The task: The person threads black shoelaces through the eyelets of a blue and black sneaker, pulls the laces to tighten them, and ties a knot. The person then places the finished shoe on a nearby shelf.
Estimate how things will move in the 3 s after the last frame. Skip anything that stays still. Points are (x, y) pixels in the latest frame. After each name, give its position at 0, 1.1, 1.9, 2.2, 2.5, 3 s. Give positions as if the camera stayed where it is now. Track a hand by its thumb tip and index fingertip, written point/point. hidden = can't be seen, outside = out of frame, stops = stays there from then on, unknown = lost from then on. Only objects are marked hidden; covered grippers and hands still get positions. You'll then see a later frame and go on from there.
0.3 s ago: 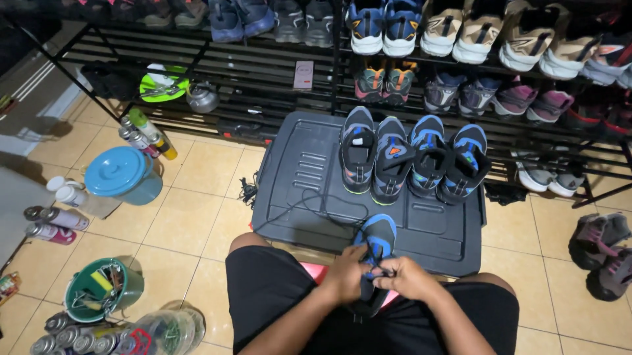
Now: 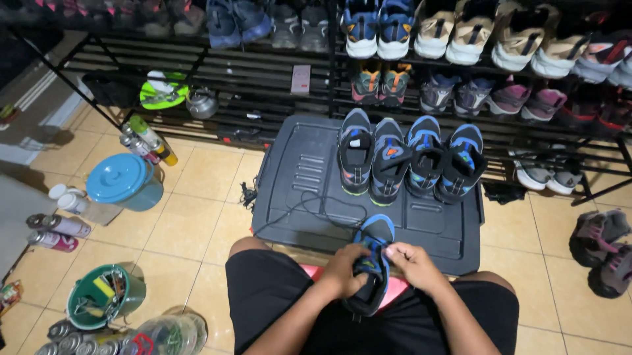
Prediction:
black shoelace: (331, 218) (333, 223) (334, 220) (331, 220) (330, 218) (333, 232)
left hand: (363, 273)/(370, 250) (382, 256)/(376, 251) (384, 255)/(381, 246) (383, 245)/(379, 241) (378, 259)/(377, 255) (396, 345)/(399, 345)
right hand: (386, 252)/(387, 262) (389, 247)/(392, 249) (383, 248)/(387, 248) (384, 250)/(386, 247) (382, 247)/(391, 250) (382, 241)/(380, 236)

